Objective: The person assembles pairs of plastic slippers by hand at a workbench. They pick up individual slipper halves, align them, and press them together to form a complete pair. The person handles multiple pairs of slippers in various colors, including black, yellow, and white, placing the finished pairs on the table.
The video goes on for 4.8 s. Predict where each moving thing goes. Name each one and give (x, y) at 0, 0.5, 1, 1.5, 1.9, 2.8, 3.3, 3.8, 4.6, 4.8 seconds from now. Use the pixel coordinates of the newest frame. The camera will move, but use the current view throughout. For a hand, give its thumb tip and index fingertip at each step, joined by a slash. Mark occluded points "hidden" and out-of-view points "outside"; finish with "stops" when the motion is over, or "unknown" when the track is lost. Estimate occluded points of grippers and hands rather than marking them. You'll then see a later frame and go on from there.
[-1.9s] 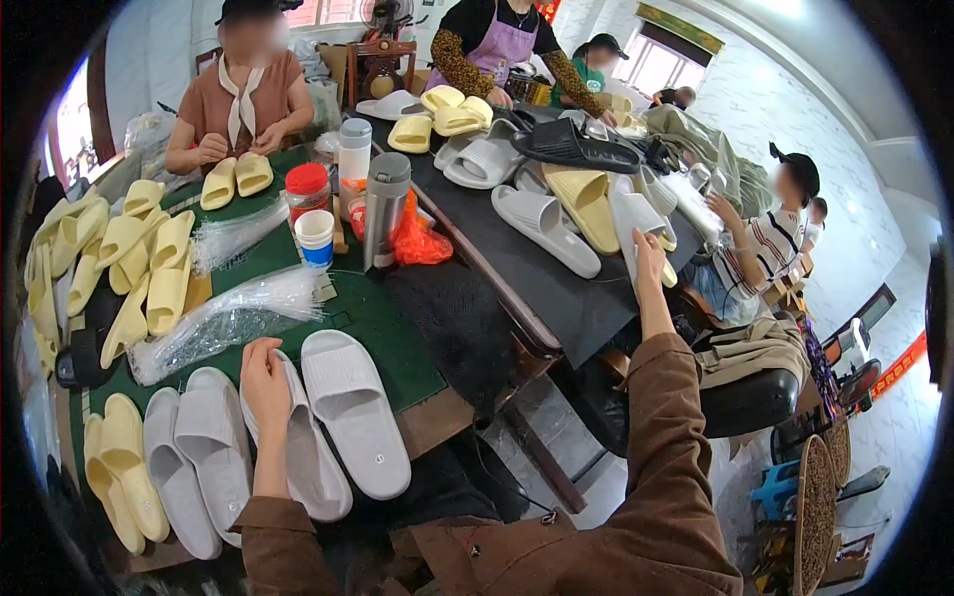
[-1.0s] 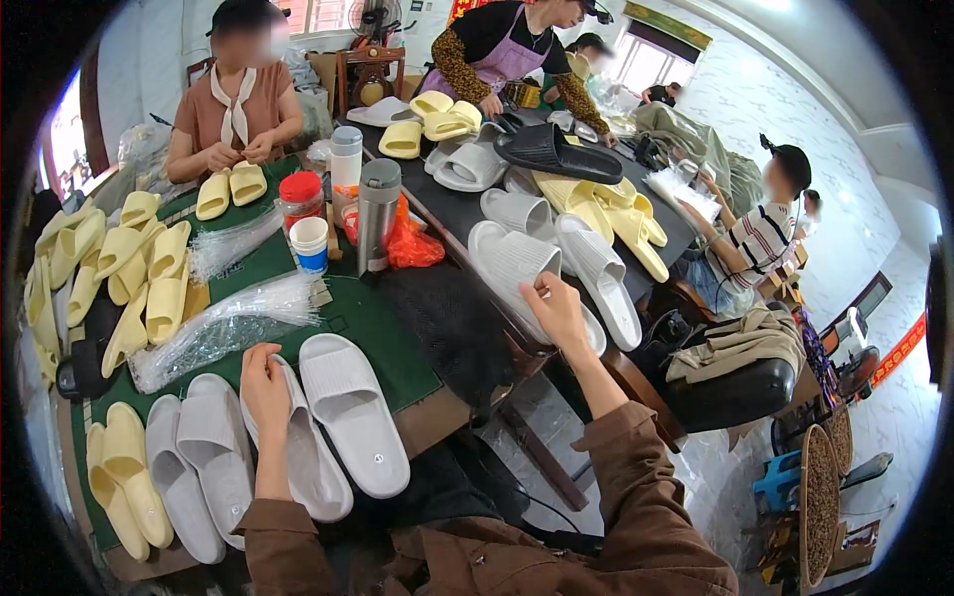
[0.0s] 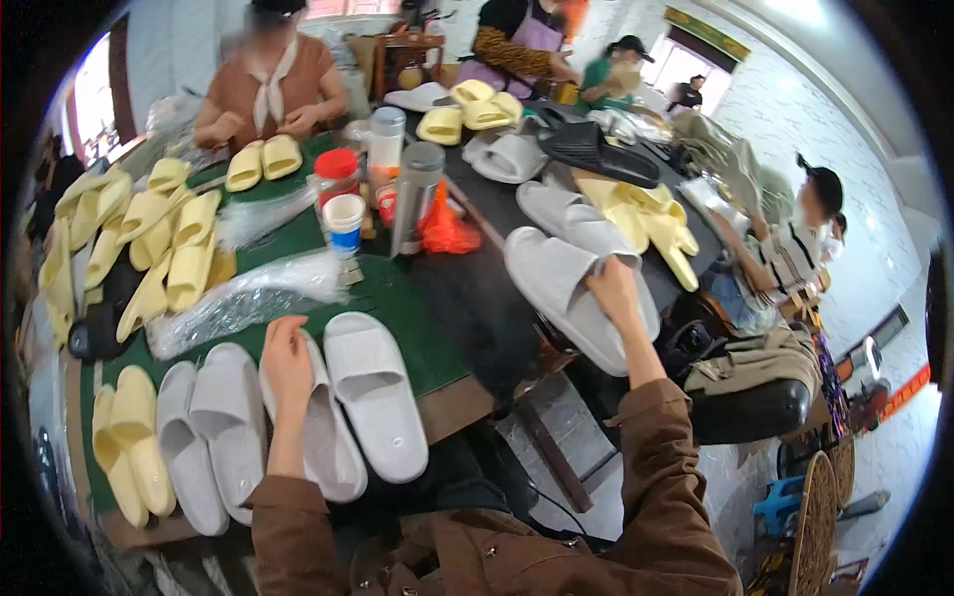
light gray ribbed slipper: (325, 426) (325, 426) (295, 407) (218, 433) (79, 456) (80, 484) stops
light gray ribbed slipper: (374, 393) (374, 393) (372, 399) (290, 418) (126, 432) (101, 450) stops
light gray ribbed slipper: (563, 295) (577, 294) (586, 285) (583, 281) (581, 286) (337, 406) (288, 414) (283, 420) (289, 428) (289, 427)
light gray ribbed slipper: (614, 261) (603, 247) (602, 241) (602, 238) (601, 244) (335, 325) (343, 379) (320, 398) stops
left hand: (296, 334)/(302, 321) (351, 419)/(342, 395) (358, 403)/(344, 389) (273, 417)/(265, 408) (105, 442)/(101, 437) (207, 410)/(195, 381) (304, 397)/(275, 366) (333, 372)/(322, 343) (341, 375)/(329, 351) (339, 375)/(329, 351)
right hand: (591, 277)/(605, 272) (602, 273)/(612, 268) (608, 272)/(614, 260) (609, 272)/(615, 259) (606, 271)/(612, 263) (360, 358)/(363, 351) (364, 359)/(350, 357) (386, 87)/(327, 82) (365, 278)/(364, 269) (369, 280)/(371, 272)

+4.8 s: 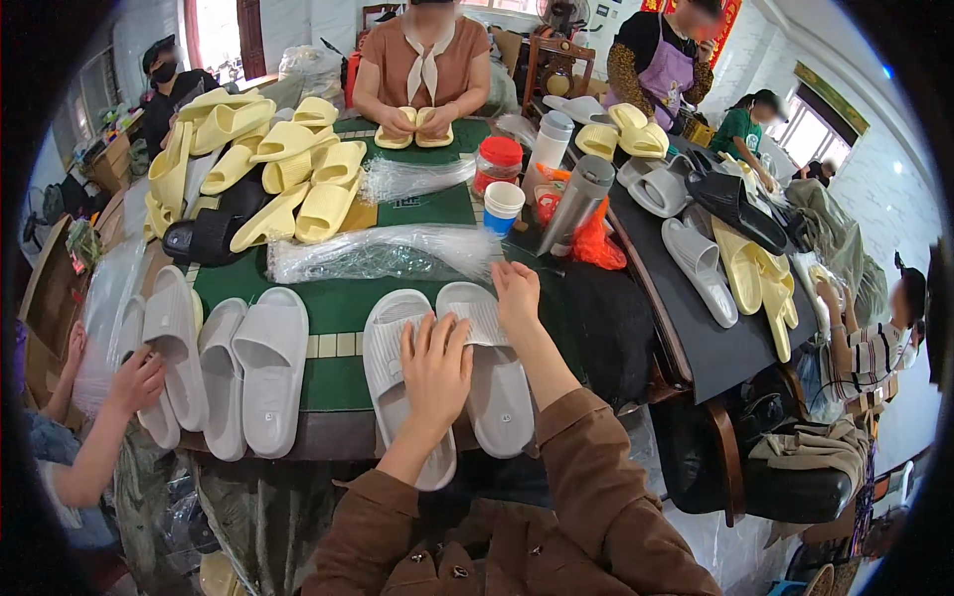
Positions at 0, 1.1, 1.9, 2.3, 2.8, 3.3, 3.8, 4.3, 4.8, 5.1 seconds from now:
thin clear plastic tie: hidden (487, 275) (460, 337) (394, 361) (487, 420) (469, 428) (478, 410) (497, 366) (505, 373) (511, 362)
left hand: (466, 348)/(463, 323) (471, 347)/(471, 324) (447, 331)/(460, 311) (380, 356)/(402, 349) (473, 438)/(494, 436) (440, 442)/(453, 437) (411, 431)/(419, 411) (470, 409)/(429, 371) (499, 420)/(444, 362) (496, 417)/(442, 360)
right hand: (507, 267)/(509, 260) (486, 269)/(487, 263) (514, 318)/(476, 340) (516, 432)/(501, 455) (483, 390)/(477, 407) (496, 389)/(482, 377) (533, 368)/(526, 345) (516, 366)/(502, 355) (520, 368)/(521, 366) (532, 355)/(523, 352)

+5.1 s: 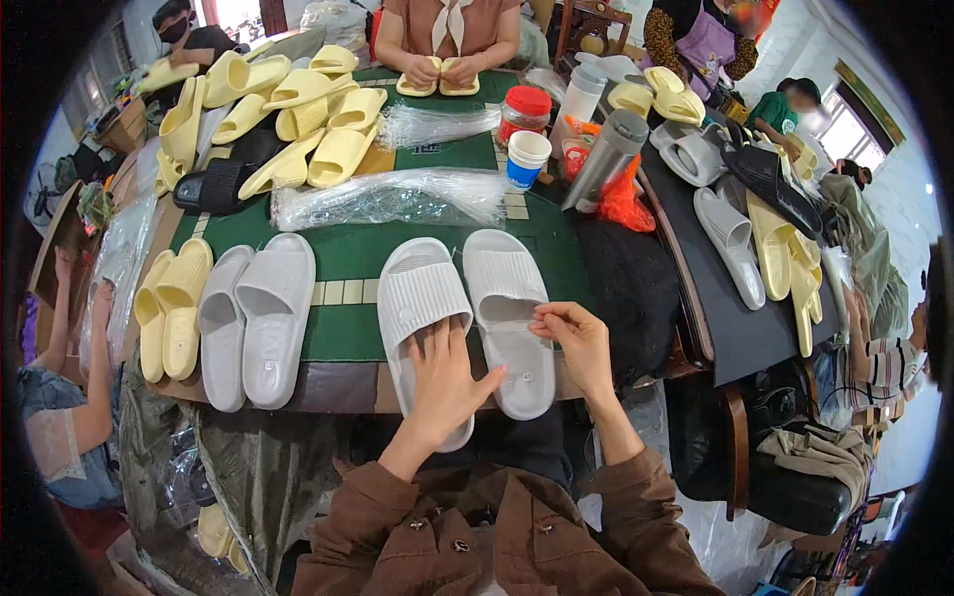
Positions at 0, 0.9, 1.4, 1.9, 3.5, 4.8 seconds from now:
light gray ribbed slipper: (425, 335) (433, 340) (432, 341) (435, 340) (438, 358) (438, 358)
thin clear plastic tie: (525, 320) (494, 326) (485, 322) (470, 250) (461, 232) (456, 235)
left hand: (505, 377)/(452, 313) (501, 358)/(463, 312) (490, 325)/(464, 321) (493, 324)/(466, 325) (457, 233)/(460, 241) (455, 240)/(453, 238)
right hand: (547, 314)/(538, 310) (502, 327)/(495, 307) (518, 323)/(505, 319) (470, 239)/(469, 227) (472, 231)/(463, 230) (465, 236)/(459, 234)

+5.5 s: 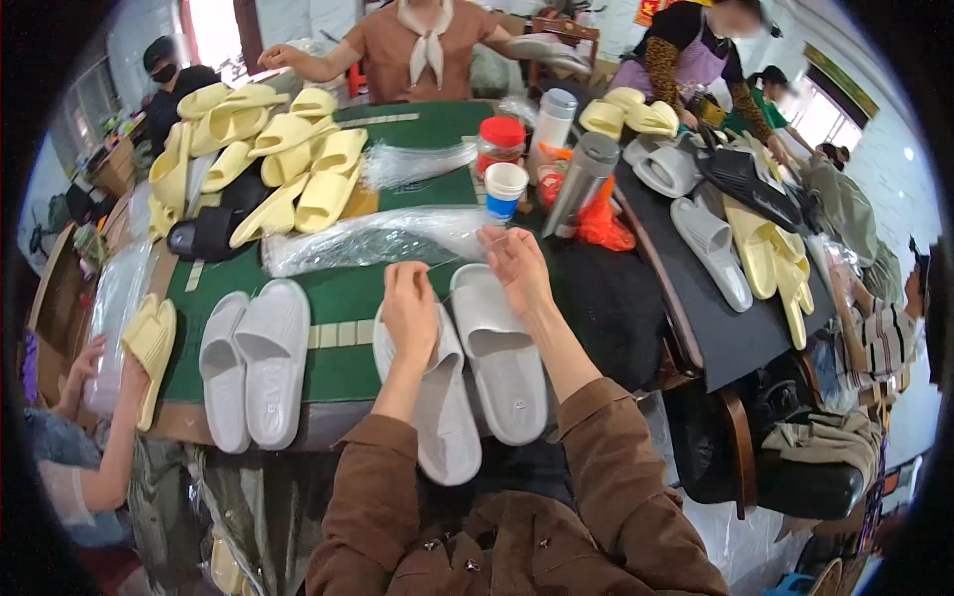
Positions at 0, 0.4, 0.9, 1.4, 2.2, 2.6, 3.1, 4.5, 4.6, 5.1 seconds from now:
light gray ribbed slipper: (437, 393) (437, 393) (437, 393) (437, 393) (429, 365) (424, 375) (266, 369) (232, 368) stops
light gray ribbed slipper: (499, 352) (499, 352) (499, 352) (499, 352) (499, 352) (495, 354) (330, 357) (286, 357) stops
light gray ribbed slipper: (711, 250) (711, 250) (707, 246) (694, 297) (699, 292) (687, 286) (681, 290) (404, 374) stops
light gray ribbed slipper: hidden (680, 226) (680, 226) (680, 226) (680, 226) (680, 226) (672, 233) (465, 358) (457, 360) (455, 363)
thin clear plastic tie: (455, 259) (582, 305) hidden hidden hidden hidden hidden hidden hidden hidden
left hand: (421, 278)/(425, 270) (417, 280)/(416, 251) (419, 285)/(427, 269) (427, 284)/(433, 271) (485, 404)/(481, 360) (490, 380)/(463, 349) (307, 367)/(300, 347) (380, 360)/(379, 318) stops
right hand: (510, 233)/(506, 235) (661, 240)/(654, 240) (695, 236)/(705, 242) (715, 326)/(721, 319) (716, 255)/(714, 221) (705, 255)/(694, 231) (712, 267)/(701, 254) (491, 347)/(500, 324) (487, 358)/(495, 331) (554, 153)/(532, 137)

